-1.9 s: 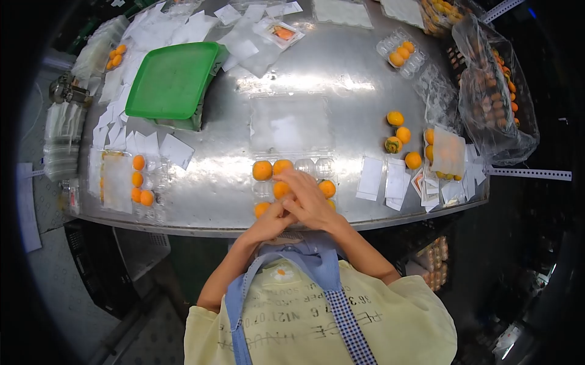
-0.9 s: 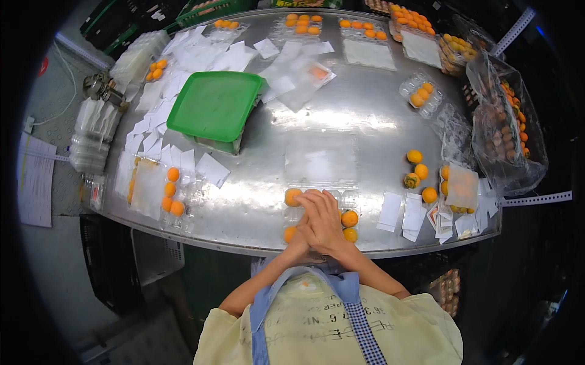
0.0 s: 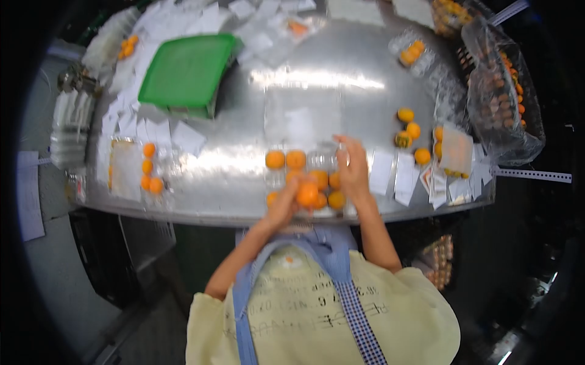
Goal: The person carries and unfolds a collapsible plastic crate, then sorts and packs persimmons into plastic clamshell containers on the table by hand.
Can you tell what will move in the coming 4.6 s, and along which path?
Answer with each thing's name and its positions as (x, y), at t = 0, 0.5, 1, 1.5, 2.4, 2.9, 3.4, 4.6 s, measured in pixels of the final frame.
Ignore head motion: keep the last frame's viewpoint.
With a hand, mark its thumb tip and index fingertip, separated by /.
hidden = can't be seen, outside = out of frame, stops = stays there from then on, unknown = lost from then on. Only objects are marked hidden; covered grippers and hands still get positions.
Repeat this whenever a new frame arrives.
orange persimmon: (308, 194) (300, 186) (302, 183) (304, 177) (313, 177) (340, 158) (334, 159) hidden
orange persimmon: (295, 160) (295, 160) (295, 160) (295, 160) (295, 160) (295, 160) (295, 160) (321, 160)
left hand: (294, 178)/(314, 179) (288, 173)/(306, 173) (302, 182)/(307, 168) (305, 183)/(300, 162) (305, 186)/(301, 167) (261, 176)/(260, 171) (265, 178)/(264, 173) (270, 174)/(268, 165)
right hand: (339, 153)/(338, 139) (329, 172)/(328, 163) (321, 177)/(318, 171) (314, 188)/(316, 170) (314, 190)/(318, 168) (341, 169)/(345, 150) (326, 165)/(328, 146) (327, 157)/(322, 151)

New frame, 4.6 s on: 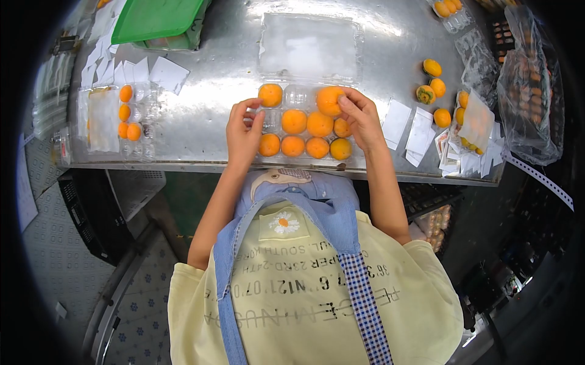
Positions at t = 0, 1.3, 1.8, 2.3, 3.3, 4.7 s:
orange persimmon: (270, 95) (297, 120) (305, 122) (308, 126) hidden hidden
left hand: (263, 113)/(261, 102) (300, 133)/(298, 102) (305, 132)/(300, 106) (296, 122)/(301, 112) (259, 108)/(261, 100) (260, 127)/(256, 116)
right hand: (339, 98)/(332, 90) (311, 108)/(297, 110) (322, 117)/(305, 116) (323, 120)/(307, 120) (451, 79)/(449, 69) (448, 95)/(451, 80)

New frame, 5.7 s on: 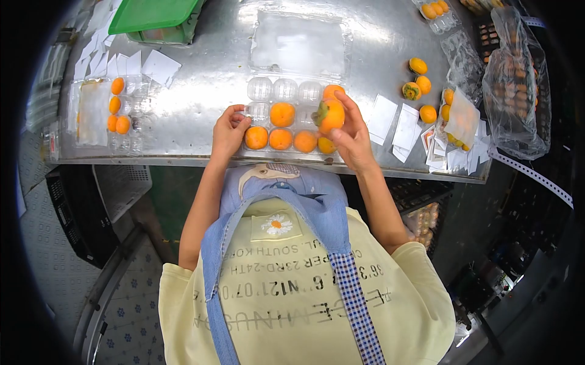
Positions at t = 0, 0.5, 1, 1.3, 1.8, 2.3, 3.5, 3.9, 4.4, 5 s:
large orange persimmon: (330, 116) (335, 114) (334, 97) (306, 90) (285, 89) stops
orange persimmon: (282, 114) (282, 114) (282, 114) (282, 114) (282, 114) (282, 114) (280, 116) (291, 115) (269, 132) (234, 132)
right hand: (335, 126)/(334, 96) (354, 102)/(328, 99) (329, 105)/(336, 85) (305, 103)/(311, 75) (284, 100)/(289, 77) (285, 122)/(292, 105) (277, 130)/(285, 110) (286, 128)/(293, 103) (275, 126)/(268, 118) (226, 141)/(231, 116)

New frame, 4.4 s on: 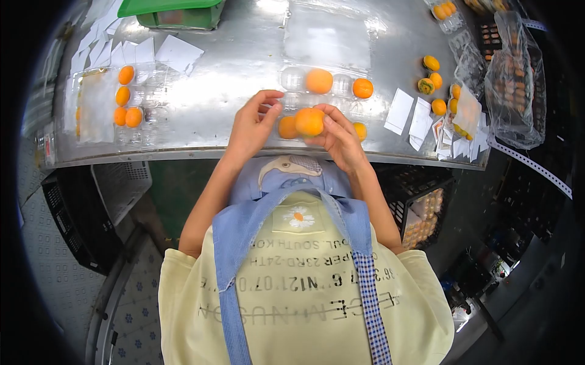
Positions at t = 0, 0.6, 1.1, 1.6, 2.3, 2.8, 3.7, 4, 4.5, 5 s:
orange persimmon: (310, 121) (279, 121) (300, 126) (353, 123) hidden hidden hidden hidden hidden hidden
left hand: (283, 108)/(280, 96) (264, 131)/(272, 103) (296, 145)/(297, 109) (345, 138)/(343, 110) (309, 114)/(308, 106) (349, 149)/(348, 147) (350, 154)/(348, 151) (352, 151)/(348, 149) (351, 149)/(348, 149) (349, 146)/(346, 145)
right hand: (327, 116)/(314, 107) (286, 128)/(285, 103) (315, 132)/(305, 109) (382, 122)/(366, 104) (463, 79)/(457, 70) (358, 144)/(351, 139) (354, 145)/(349, 144) (352, 143)/(347, 143) (355, 142)/(349, 139) (353, 138)/(349, 136)

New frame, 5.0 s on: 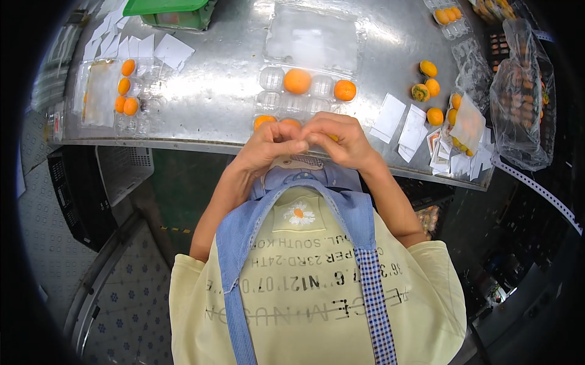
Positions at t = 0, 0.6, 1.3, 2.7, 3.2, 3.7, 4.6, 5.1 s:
orange persimmon: (264, 122) (264, 122) (264, 122) (264, 126) (270, 121) (267, 125) (269, 127) (324, 92)
left hand: (305, 146)/(305, 146) (302, 139)/(304, 135) (270, 168)/(270, 165) (232, 131)/(236, 121) (249, 128)/(253, 111) (259, 140)/(254, 109) (242, 116)/(271, 122) (256, 121)/(266, 118)
right hand: (310, 138)/(305, 135) (305, 129)/(299, 127) (272, 156)/(268, 155) (266, 138)/(261, 116) (269, 141)/(265, 105) (270, 143)/(263, 109) (269, 144)/(265, 107) (322, 103)/(325, 84)

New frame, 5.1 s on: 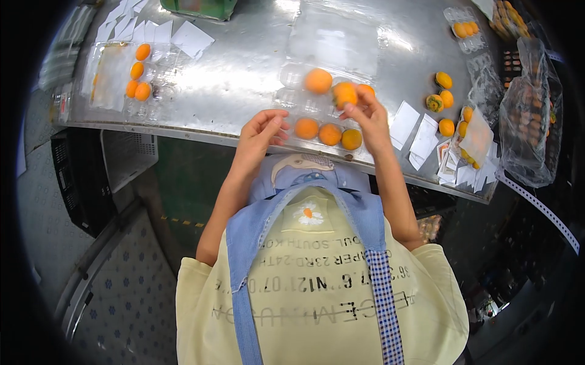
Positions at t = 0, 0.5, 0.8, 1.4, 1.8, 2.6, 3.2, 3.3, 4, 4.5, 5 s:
orange persimmon: (306, 129) (306, 129) (306, 129) (306, 129) (305, 128) (308, 135) (286, 133) (286, 137) (293, 139) (292, 135) (292, 130)
orange persimmon: (330, 134) (330, 134) (330, 134) (330, 134) hidden hidden (331, 135) (331, 136) (346, 135) (355, 131) (349, 126)
left hand: (278, 117)/(287, 115) (276, 120)/(279, 115) (273, 118)/(276, 114) (276, 117)/(278, 112) (273, 118)/(274, 110) (312, 143)/(312, 119) (280, 118)/(292, 118) (278, 116)/(294, 122) (287, 122)/(302, 124) (294, 124)/(302, 123) (276, 112)/(300, 114)
right hand: (345, 105)/(348, 86) (350, 99)/(348, 78) (349, 98)/(346, 78) (320, 97)/(325, 70) (310, 131)/(311, 106) (313, 147)/(320, 124) (338, 148)/(345, 133) (335, 149)/(343, 130) (342, 150)/(362, 123) (348, 150)/(365, 121) (352, 135)/(350, 118)

